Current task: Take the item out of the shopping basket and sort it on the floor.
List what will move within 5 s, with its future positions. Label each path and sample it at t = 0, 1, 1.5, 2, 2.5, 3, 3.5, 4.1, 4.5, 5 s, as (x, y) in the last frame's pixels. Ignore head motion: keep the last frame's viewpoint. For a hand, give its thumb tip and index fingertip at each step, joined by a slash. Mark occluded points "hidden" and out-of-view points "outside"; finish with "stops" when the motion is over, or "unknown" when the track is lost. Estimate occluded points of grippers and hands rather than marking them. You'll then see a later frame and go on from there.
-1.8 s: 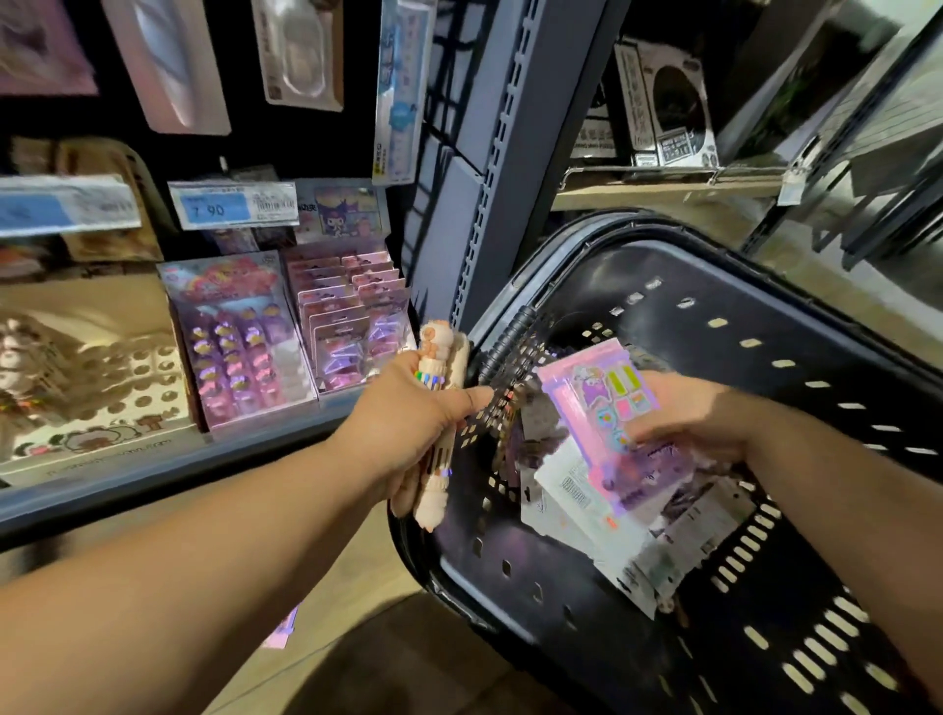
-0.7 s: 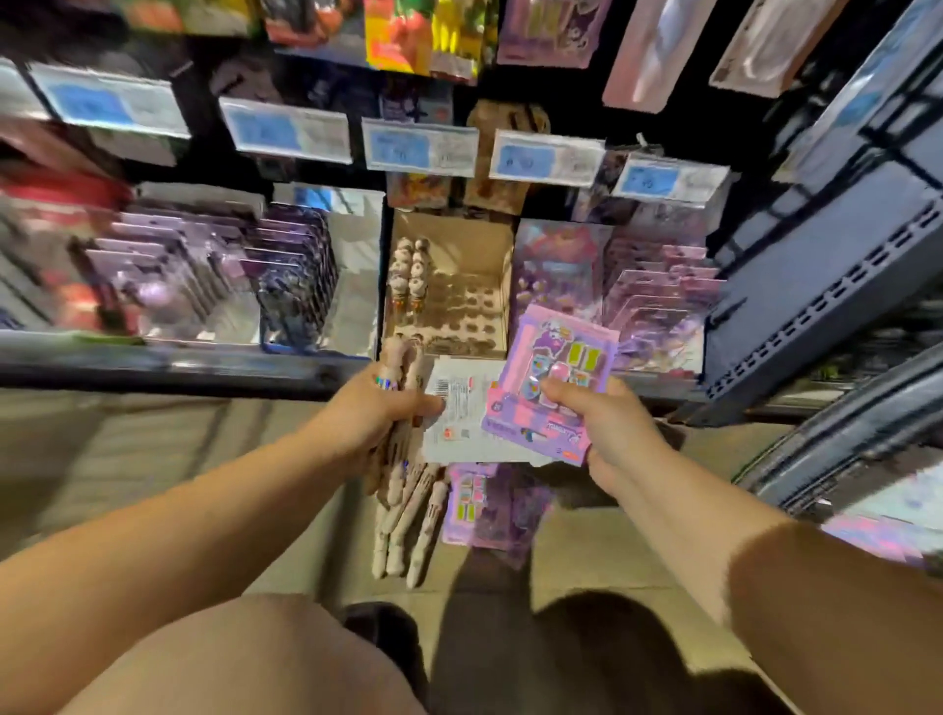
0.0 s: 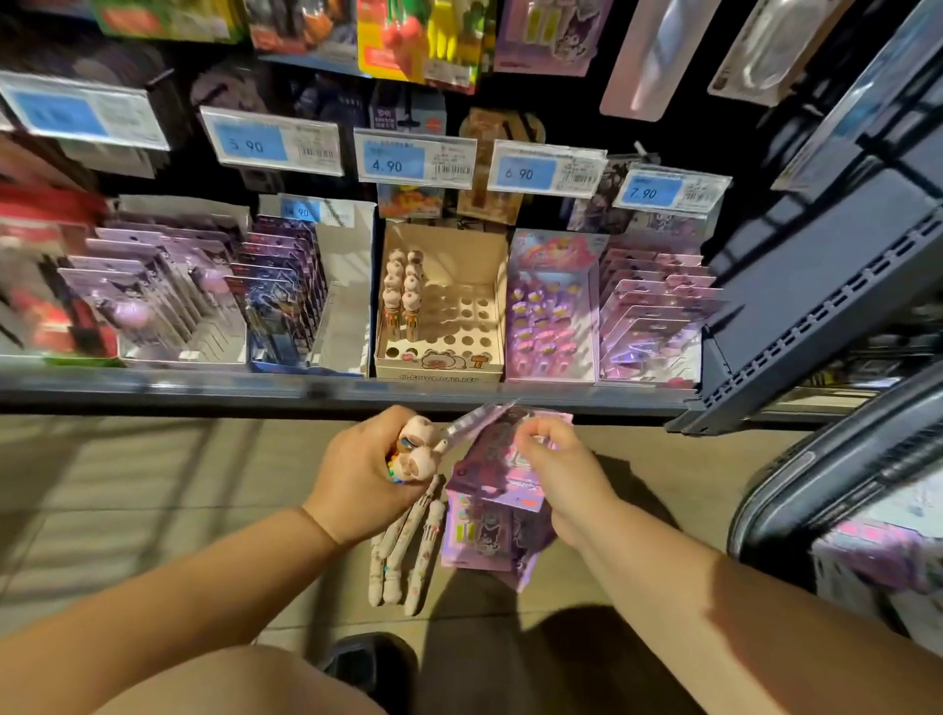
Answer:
bunch of beige bear pens: (413, 454) (351, 540) (357, 542) (358, 542) (368, 546) (399, 571) hidden hidden hidden hidden
bunch of purple eraser packs: (504, 457) (523, 496) (502, 529) (503, 531) (501, 533) (486, 533) stops
black shopping basket: (862, 523) (862, 523) (862, 523) (862, 523) (862, 523) (862, 523) outside outside outside outside
left hand: (439, 462)/(420, 435) (401, 521)/(376, 512) (384, 527)/(369, 525) (386, 546)/(348, 519) (413, 535)/(373, 496) (642, 420)/(611, 385) (934, 458)/(858, 402) outside/(886, 398) outside/(923, 399) outside/(932, 404)
right hand: (514, 432)/(513, 435) (517, 485)/(531, 474) (489, 505)/(504, 493) (501, 532)/(496, 508) (514, 515)/(510, 500) (692, 404)/(688, 394) outside outside outside outside

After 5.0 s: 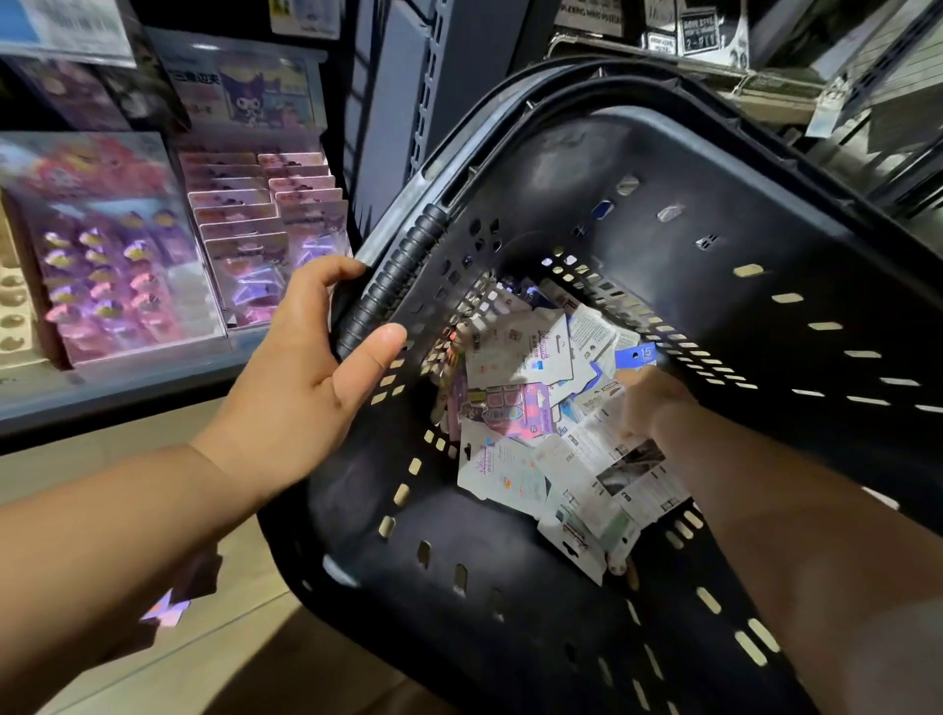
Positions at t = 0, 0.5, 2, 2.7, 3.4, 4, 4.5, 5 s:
white correction tape pack: hidden hidden hidden (530, 432) (269, 322) outside outside outside
second white correction tape pack: hidden hidden hidden hidden (186, 223) outside outside outside
pale pink pack with blue pen-shaped item: hidden hidden hidden (594, 450) (458, 243) outside outside outside
black shopping basket: (604, 398) (603, 402) (609, 406) (634, 422) (170, 507) stops
left hand: (403, 326)/(372, 272) (407, 328)/(372, 273) (394, 336)/(372, 277) (394, 335)/(371, 283) (329, 315)/(354, 253) outside outside outside
right hand: (630, 425)/(622, 385) (616, 434)/(616, 391) (600, 434)/(599, 422) (531, 435)/(537, 405) (317, 190)/(320, 155) outside outside outside

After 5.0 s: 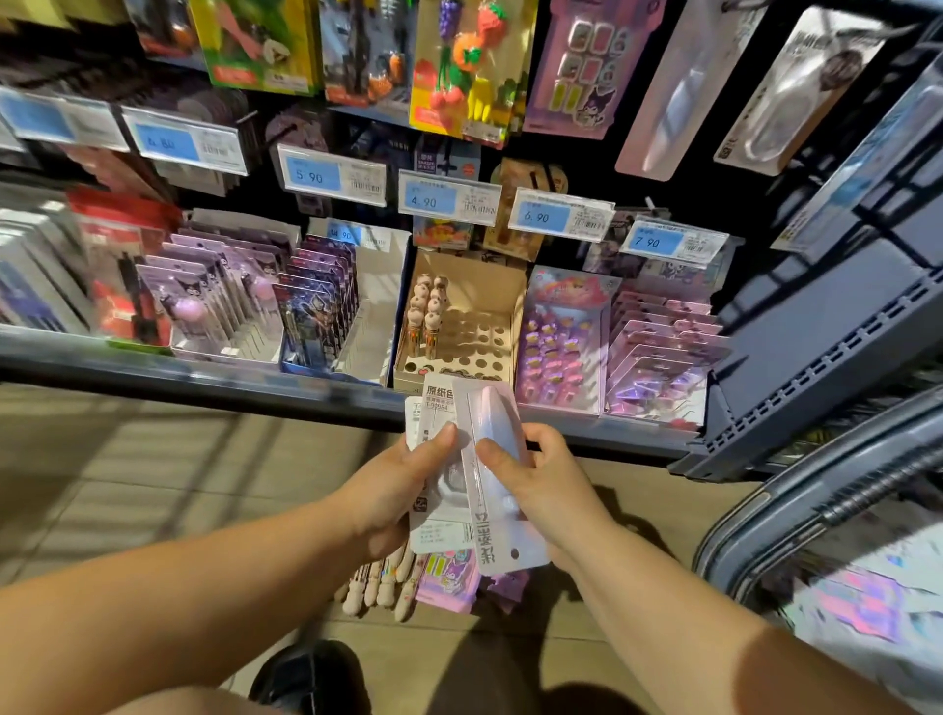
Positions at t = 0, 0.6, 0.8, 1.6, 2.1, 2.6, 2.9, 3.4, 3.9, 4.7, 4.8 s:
white correction tape pack: (445, 460) (424, 517) (506, 442) (515, 468) (518, 480) (523, 478) (520, 482) (525, 478) (513, 476) (506, 477) (506, 484)
second white correction tape pack: (415, 431) hidden hidden hidden (484, 472) (471, 498) (452, 474) (457, 470) (461, 455) (456, 459) (461, 466)
pale pink pack with blue pen-shaped item: (501, 475) (474, 491) (470, 493) (465, 513) (441, 526) (435, 541) (430, 536) (418, 528) (421, 523) (455, 550) (455, 554)
left hand: (461, 431)/(479, 426) (465, 454)/(461, 453) (477, 450)/(461, 456) (478, 477)/(455, 458) (447, 480)/(459, 471) (450, 469)/(457, 485) (428, 450)/(442, 462) (449, 471)/(447, 479) (462, 475)/(456, 449) (466, 454)/(475, 468) (465, 467)/(479, 486)
right hand: (472, 436)/(497, 424) (468, 482)/(471, 438) (461, 479)/(466, 443) (490, 483)/(521, 437) (515, 482)/(528, 469) (517, 488)/(524, 478) (521, 486)/(508, 475) (521, 476)/(502, 466) (515, 474)/(489, 468) (502, 489)/(491, 471) (491, 498)/(487, 474)

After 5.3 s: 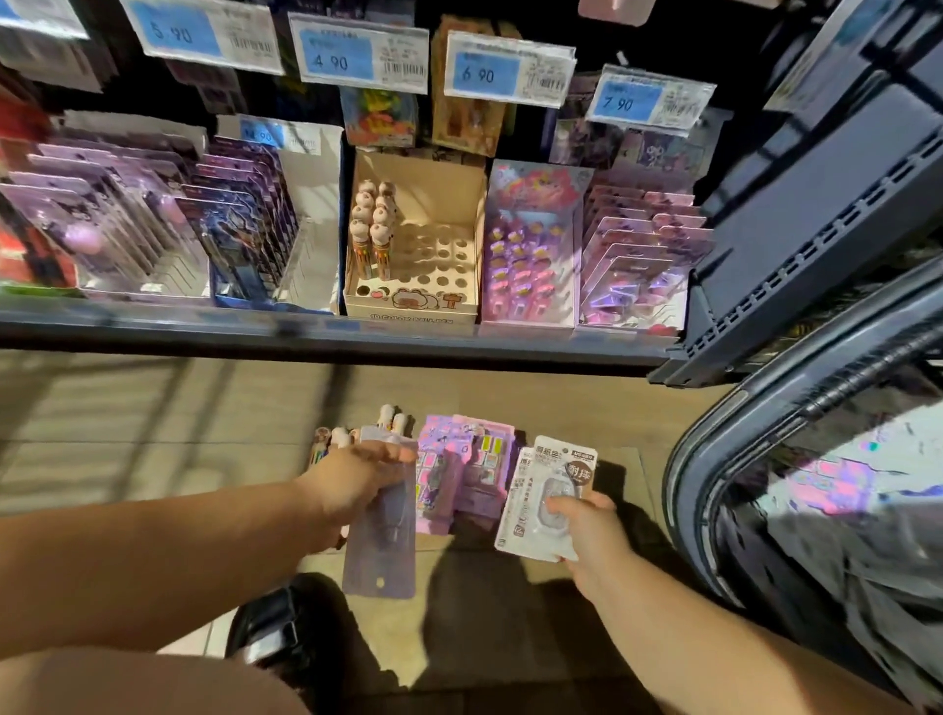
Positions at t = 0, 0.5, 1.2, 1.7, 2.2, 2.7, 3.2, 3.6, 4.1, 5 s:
white correction tape pack: (551, 498) (553, 502) (545, 532) stops
second white correction tape pack: (516, 501) (527, 494) (543, 483) hidden hidden hidden hidden hidden hidden hidden
pale pink pack with blue pen-shaped item: (383, 516) (399, 514) (422, 497) (370, 473) (262, 454) (208, 486) (229, 545) hidden hidden hidden
black shopping basket: (825, 479) (825, 479) (825, 479) (825, 479) (825, 479) (825, 479) (825, 479) outside outside outside
left hand: (403, 476)/(418, 474) (404, 483)/(424, 472) (406, 464)/(393, 428) (331, 516)/(343, 481) (261, 478)/(267, 474) (233, 532)/(232, 535) (439, 401)/(426, 393) (829, 431)/(757, 357) (854, 406)/(809, 348) (931, 439)/(867, 379)
right hand: (538, 509)/(559, 493) (560, 505)/(591, 491) (452, 535)/(447, 515) (437, 460)/(437, 446) (336, 421)/(352, 414) (312, 440)/(309, 435) (486, 398)/(485, 396) (931, 398)/(940, 402) outside (892, 517)/outside

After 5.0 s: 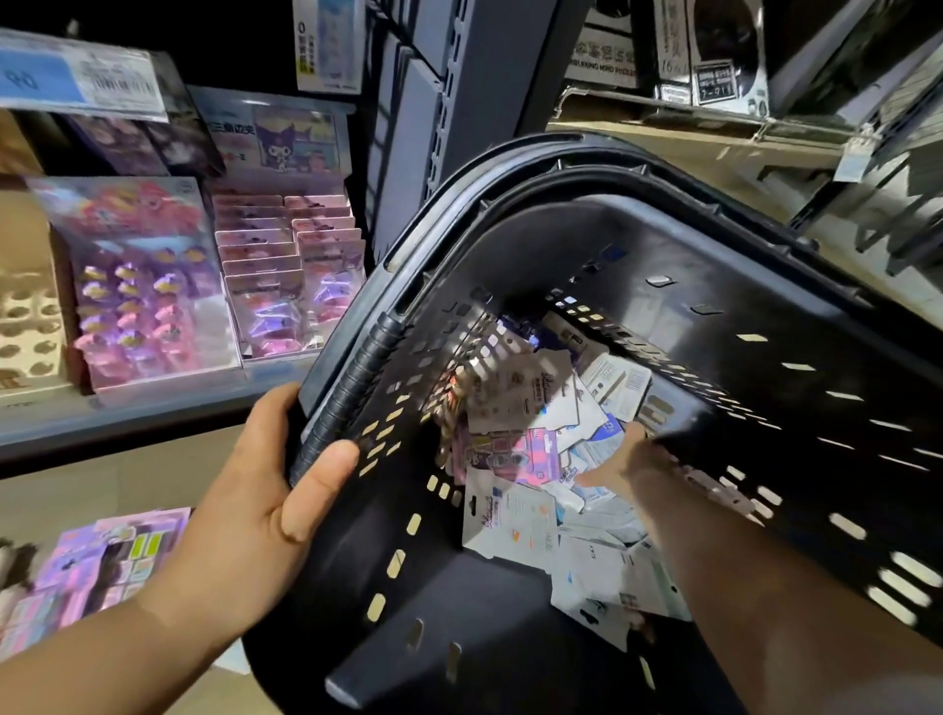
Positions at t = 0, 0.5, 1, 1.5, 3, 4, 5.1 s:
bunch of packs with blue-topped ruler pack: (604, 450) (603, 470) (633, 449) (535, 444) (520, 515) (527, 538) (520, 505)
purple eraser pack with white back: (523, 392) (523, 392) (523, 392) hidden (489, 477) (495, 490) (536, 472)
left hand: (352, 452)/(341, 382) (353, 446)/(345, 398) (346, 461)/(341, 391) (348, 461)/(335, 388) (345, 458)/(328, 385) (344, 460)/(327, 390) (339, 474)/(322, 407)
right hand: (578, 469)/(637, 434) (576, 471)/(622, 458) (606, 445)/(617, 428) (525, 415)/(533, 407) (494, 498)/(516, 449) (499, 516)/(524, 454) (537, 499)/(536, 444)

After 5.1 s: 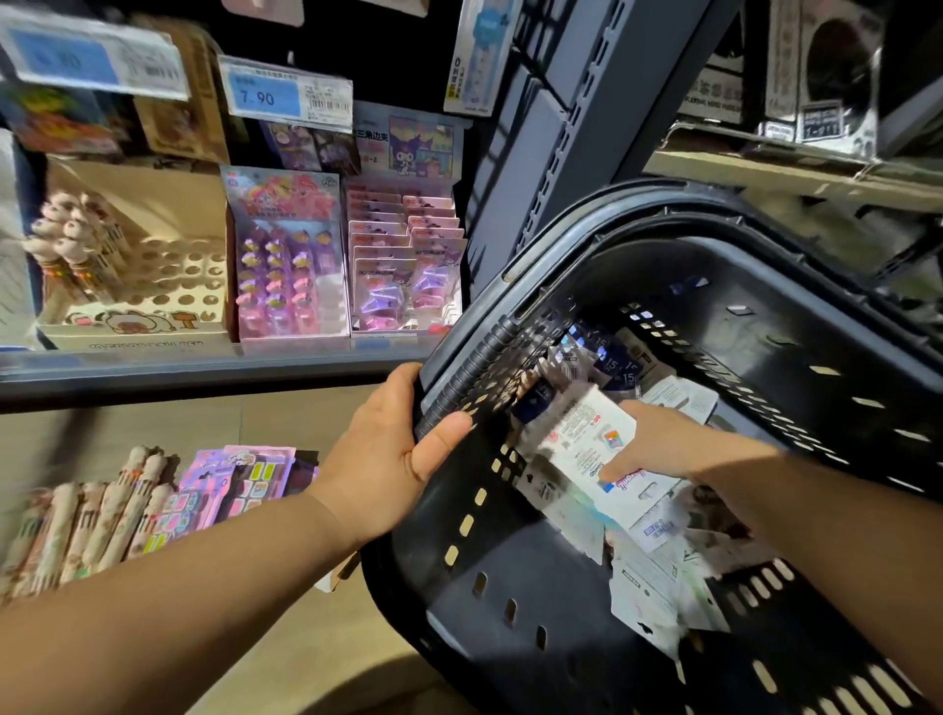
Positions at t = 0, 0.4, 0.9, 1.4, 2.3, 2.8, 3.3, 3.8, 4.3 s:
bunch of packs with blue-topped ruler pack: (601, 469) (584, 508) (557, 614) (83, 550) outside outside outside outside outside
purple eraser pack with white back: (607, 454) (611, 473) (585, 564) (139, 489) outside outside outside outside (218, 507)
black shopping basket: (663, 464) (663, 489) (638, 492) (549, 463) stops
left hand: (468, 415)/(443, 369) (438, 448)/(421, 400) (391, 458)/(400, 423) outside/(116, 426) outside outside outside outside outside
right hand: (600, 483)/(603, 436) (617, 522)/(579, 482) (559, 643)/(530, 548) (20, 631)/(82, 492) outside outside outside (37, 524)/(8, 530) (232, 525)/(228, 510)

